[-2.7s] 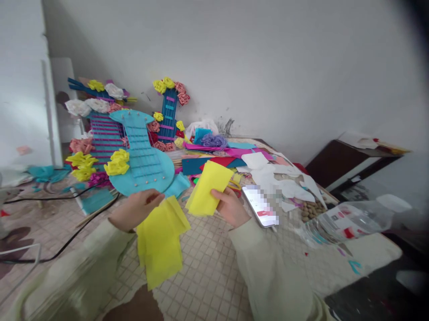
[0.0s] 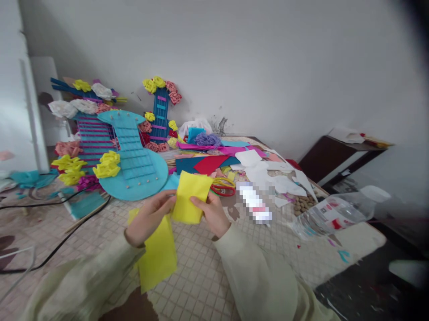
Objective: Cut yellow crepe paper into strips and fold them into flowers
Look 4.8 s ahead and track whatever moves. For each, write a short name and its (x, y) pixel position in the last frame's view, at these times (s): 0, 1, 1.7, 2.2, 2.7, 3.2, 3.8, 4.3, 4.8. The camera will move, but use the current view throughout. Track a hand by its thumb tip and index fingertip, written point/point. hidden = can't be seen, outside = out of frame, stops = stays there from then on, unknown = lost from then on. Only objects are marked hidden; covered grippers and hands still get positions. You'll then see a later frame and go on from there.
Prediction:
stack of yellow crepe paper: (191, 197) (194, 195) (187, 206) (186, 210) (185, 204) (182, 204) (181, 206) (175, 208) (163, 193)
yellow crepe paper sheet: (158, 241) (150, 227) (136, 204) (141, 205) (166, 208) hidden hidden hidden hidden
left hand: (177, 198)/(181, 192) (148, 213)/(145, 215) (133, 191)/(131, 185) (145, 190)/(143, 182) (174, 202)/(176, 192) (174, 206)/(178, 194) (170, 201)/(180, 196) (174, 201)/(177, 191) (159, 190)/(159, 181)
right hand: (192, 198)/(193, 192) (196, 196)/(196, 189) (188, 207)/(185, 198) (185, 217)/(182, 201) (184, 211)/(183, 200) (182, 211)/(182, 200) (181, 210)/(182, 202) (181, 209)/(181, 203) (187, 204)/(183, 196)

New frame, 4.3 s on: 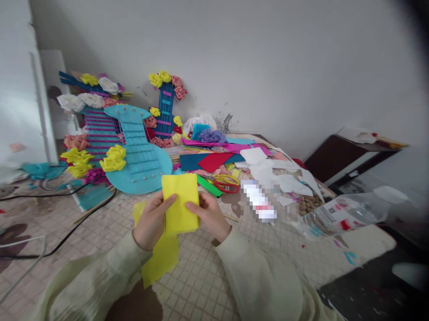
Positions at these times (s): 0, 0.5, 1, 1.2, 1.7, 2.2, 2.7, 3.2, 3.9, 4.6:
stack of yellow crepe paper: (180, 202) (169, 187) (175, 196) (175, 200) (179, 201) (194, 194) (197, 192) (197, 192) (200, 189) (195, 190)
yellow crepe paper sheet: (161, 259) (161, 259) (161, 259) (161, 259) (161, 259) (161, 259) (159, 248) (163, 244) (174, 236) (180, 197)
left hand: (180, 195)/(182, 186) (165, 184)/(165, 176) (172, 196)/(171, 186) (177, 198)/(176, 190) (186, 202)/(187, 195) (163, 208)/(166, 201) (153, 227)/(158, 225) (158, 222)/(165, 222) (164, 214)/(163, 211) (184, 198)/(179, 201)
right hand: (186, 204)/(186, 198) (192, 199)/(187, 191) (183, 211)/(175, 195) (182, 213)/(175, 196) (188, 206)/(185, 196) (198, 195)/(196, 191) (202, 192)/(199, 189) (202, 192)/(200, 190) (206, 189)/(202, 185) (199, 193)/(197, 189)

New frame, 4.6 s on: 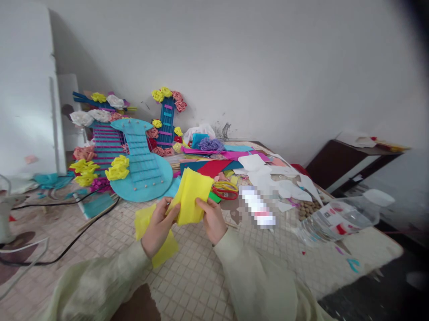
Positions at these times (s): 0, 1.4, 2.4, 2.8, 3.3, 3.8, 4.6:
stack of yellow crepe paper: (193, 196) (186, 204) (182, 208) (177, 206) (185, 210) (200, 194) (191, 205)
yellow crepe paper sheet: (177, 202) (166, 199) hidden hidden hidden hidden hidden
left hand: (182, 204)/(178, 207) (168, 199)/(176, 195) (170, 202)/(181, 198) (174, 204)/(176, 196) (176, 204)/(180, 195) (159, 231)/(172, 224) unknown
right hand: (197, 199)/(196, 195) (190, 206)/(189, 203) (187, 208)/(185, 205) (189, 206)/(193, 194) (189, 208)/(187, 203) (203, 195)/(203, 192) (194, 204)/(193, 199)

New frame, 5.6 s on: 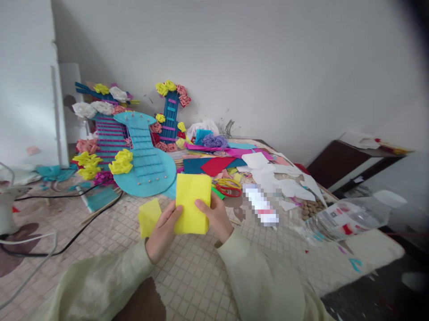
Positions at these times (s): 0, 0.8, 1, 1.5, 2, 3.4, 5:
stack of yellow crepe paper: (192, 203) (193, 205) (193, 205) (198, 198) (198, 199) hidden (150, 206)
yellow crepe paper strip: (151, 221) (151, 221) (151, 221) (150, 239) (142, 199) (172, 210) (189, 208)
left hand: (182, 206)/(185, 196) (190, 209)/(192, 194) (182, 201)/(188, 190) (153, 221)/(163, 223) (137, 195)/(136, 198) unknown
right hand: (195, 201)/(197, 194) (198, 201)/(198, 193) (198, 201)/(198, 193) (203, 196)/(203, 189) (202, 197)/(202, 191) (179, 200)/(181, 204) (198, 203)/(201, 193)

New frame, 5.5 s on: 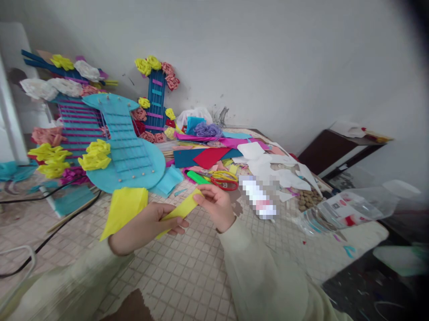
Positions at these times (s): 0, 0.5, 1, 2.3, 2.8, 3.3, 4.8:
yellow crepe paper strip: (179, 212) (178, 223) (179, 225) (181, 225) (183, 230) (180, 228) (185, 211)
left hand: (187, 221)/(188, 225) (188, 219)/(188, 231) (192, 222)/(190, 234) (193, 222)/(192, 232) (188, 211)/(188, 212) (184, 205)/(184, 209) (190, 213)/(189, 228)
right hand: (194, 196)/(197, 190) (191, 200)/(194, 194) (191, 200)/(194, 193) (191, 198)/(191, 200) (189, 201)/(188, 203) (191, 198)/(189, 201) (192, 197)/(191, 201)

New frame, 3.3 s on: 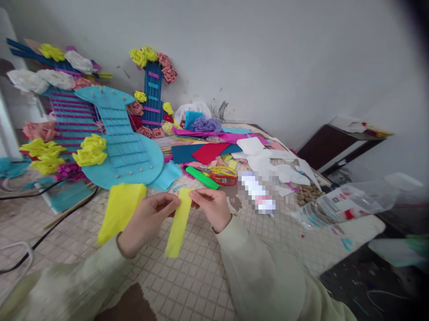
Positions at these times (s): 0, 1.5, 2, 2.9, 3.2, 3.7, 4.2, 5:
yellow crepe paper strip: (178, 223) (184, 206) (184, 203) (181, 199) (182, 199) (181, 199) (173, 204) (160, 209)
left hand: (182, 200)/(182, 205) (189, 208)/(188, 223) (186, 207)/(186, 219) (183, 204)/(185, 204) (183, 203)/(185, 204) (182, 202)/(184, 204) (182, 203)/(182, 210) (155, 178)/(157, 180)
right hand: (189, 193)/(187, 196) (190, 193)/(190, 196) (186, 197)/(187, 200) (182, 202)/(183, 204) (180, 205)/(181, 209) (179, 211)/(180, 213) (174, 219)/(175, 221) (172, 226)/(171, 233)

